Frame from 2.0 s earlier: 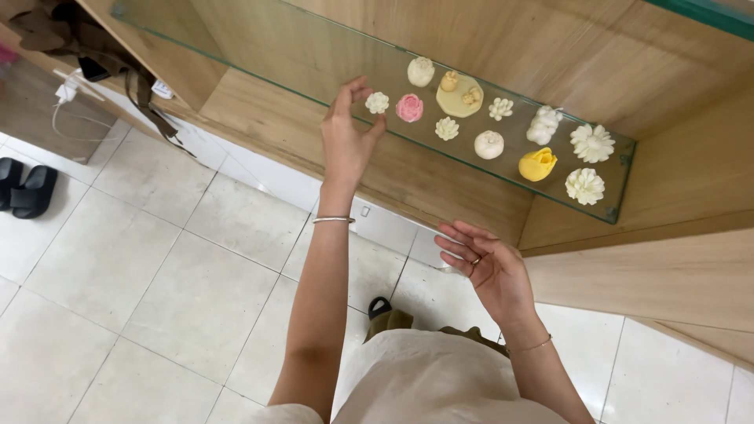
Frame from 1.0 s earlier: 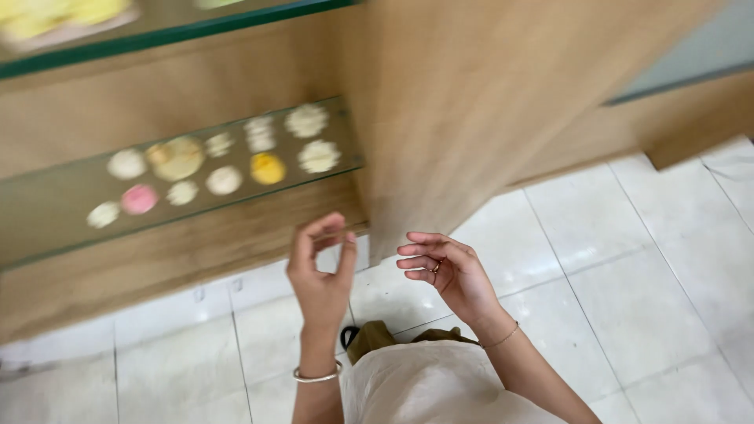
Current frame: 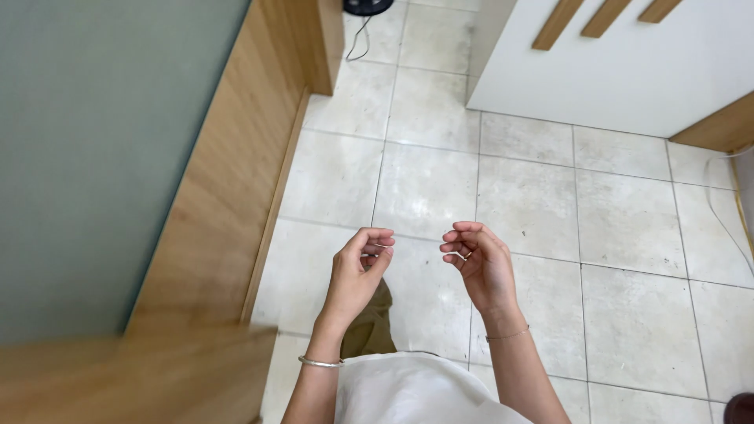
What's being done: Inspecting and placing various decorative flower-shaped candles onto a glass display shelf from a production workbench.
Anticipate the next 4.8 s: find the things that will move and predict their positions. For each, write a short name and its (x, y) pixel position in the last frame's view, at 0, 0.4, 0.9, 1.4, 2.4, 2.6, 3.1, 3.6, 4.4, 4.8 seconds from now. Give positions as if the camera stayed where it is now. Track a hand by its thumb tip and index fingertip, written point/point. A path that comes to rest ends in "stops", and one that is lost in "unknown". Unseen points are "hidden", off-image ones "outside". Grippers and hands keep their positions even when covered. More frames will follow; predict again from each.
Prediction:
left hand: (391, 251)/(391, 236) (405, 74)/(409, 64) outside outside outside outside outside outside outside outside
right hand: (470, 232)/(456, 227) (490, 83)/(479, 78) outside outside outside outside outside outside outside outside

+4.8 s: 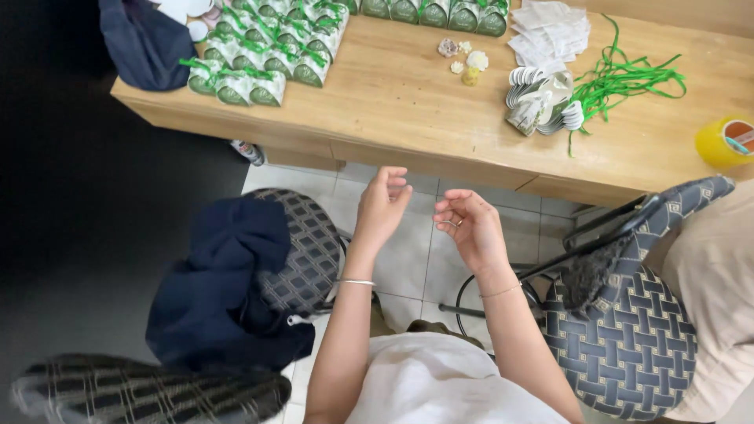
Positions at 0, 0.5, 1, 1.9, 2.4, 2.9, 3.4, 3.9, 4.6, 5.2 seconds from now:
purple and white carnation candle: (448, 47) (448, 47) (448, 47) (439, 10) outside outside outside outside outside outside
left hand: (410, 189)/(401, 171) (407, 113)/(402, 102) (439, 68)/(433, 58) (440, 26)/(409, 0) outside outside outside outside outside outside
right hand: (462, 198)/(450, 196) (479, 102)/(476, 99) (451, 64)/(462, 42) (434, 30)/outside (436, 6)/outside outside outside outside outside outside

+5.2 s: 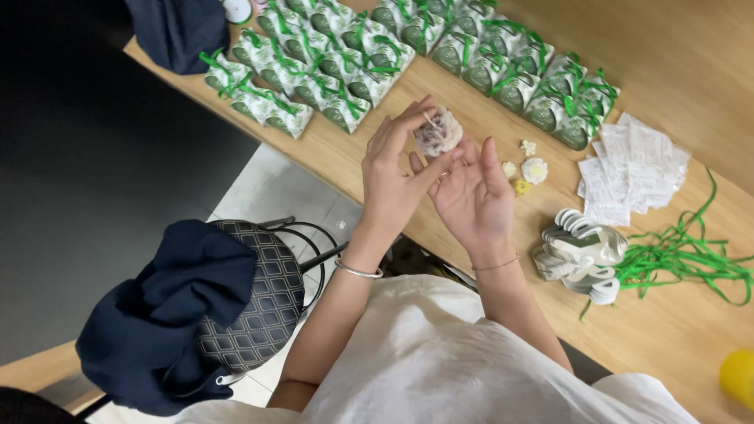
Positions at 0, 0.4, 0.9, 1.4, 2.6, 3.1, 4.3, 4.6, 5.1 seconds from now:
purple and white carnation candle: (437, 132) (348, 189) (213, 415) outside outside outside outside outside outside
left hand: (454, 154)/(429, 112) (378, 201)/(323, 170) (254, 397)/outside outside outside outside outside outside outside
right hand: (493, 140)/(448, 121) (408, 145)/(343, 161) (240, 327)/(194, 386) outside outside outside outside outside outside

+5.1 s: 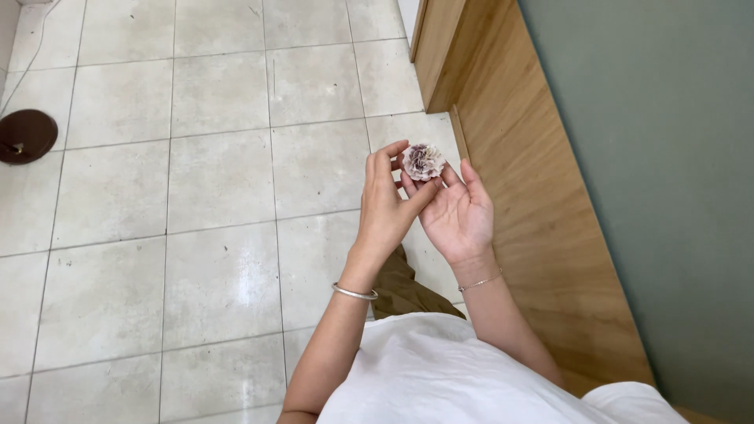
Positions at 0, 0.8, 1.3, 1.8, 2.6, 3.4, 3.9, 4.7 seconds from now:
purple and white carnation candle: (423, 161) outside outside outside outside outside outside hidden
left hand: (435, 183)/(404, 145) outside outside outside outside outside outside outside
right hand: (466, 159)/(431, 149) outside outside outside outside outside outside outside

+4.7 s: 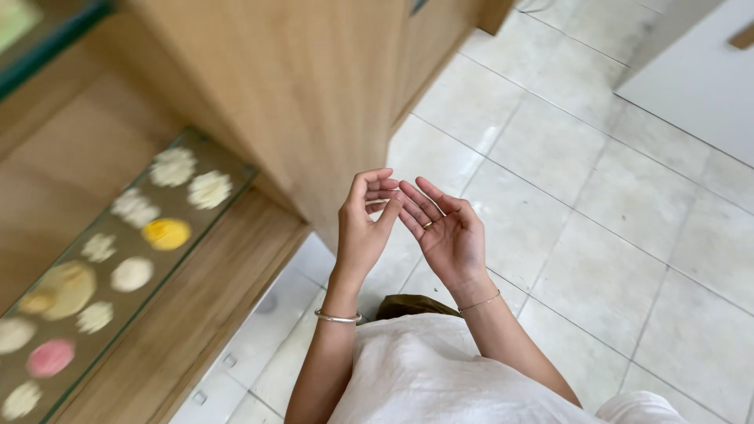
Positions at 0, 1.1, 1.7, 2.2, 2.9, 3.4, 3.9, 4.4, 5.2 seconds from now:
left hand: (399, 193)/(389, 174) outside outside outside outside outside outside outside outside
right hand: (447, 196)/(417, 180) outside outside outside outside outside outside outside outside

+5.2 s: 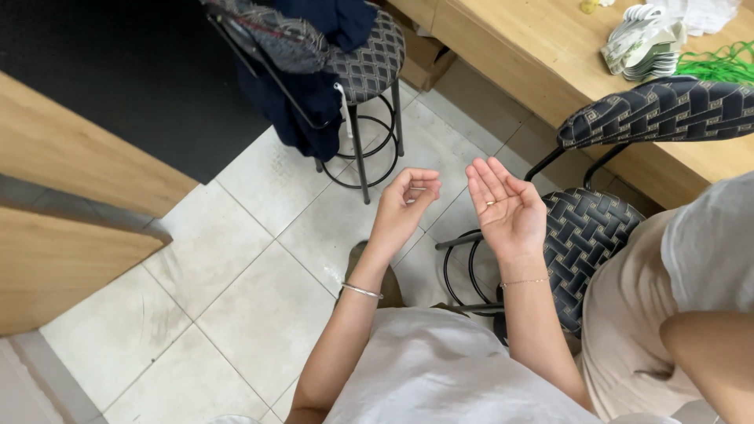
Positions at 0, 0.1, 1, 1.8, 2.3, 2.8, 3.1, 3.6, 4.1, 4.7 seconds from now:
left hand: (435, 189)/(435, 177) (438, 154)/(439, 145) outside outside (562, 14)/outside outside outside outside outside outside
right hand: (512, 179)/(491, 160) (512, 152)/(492, 135) (593, 1)/outside outside outside outside outside outside outside outside

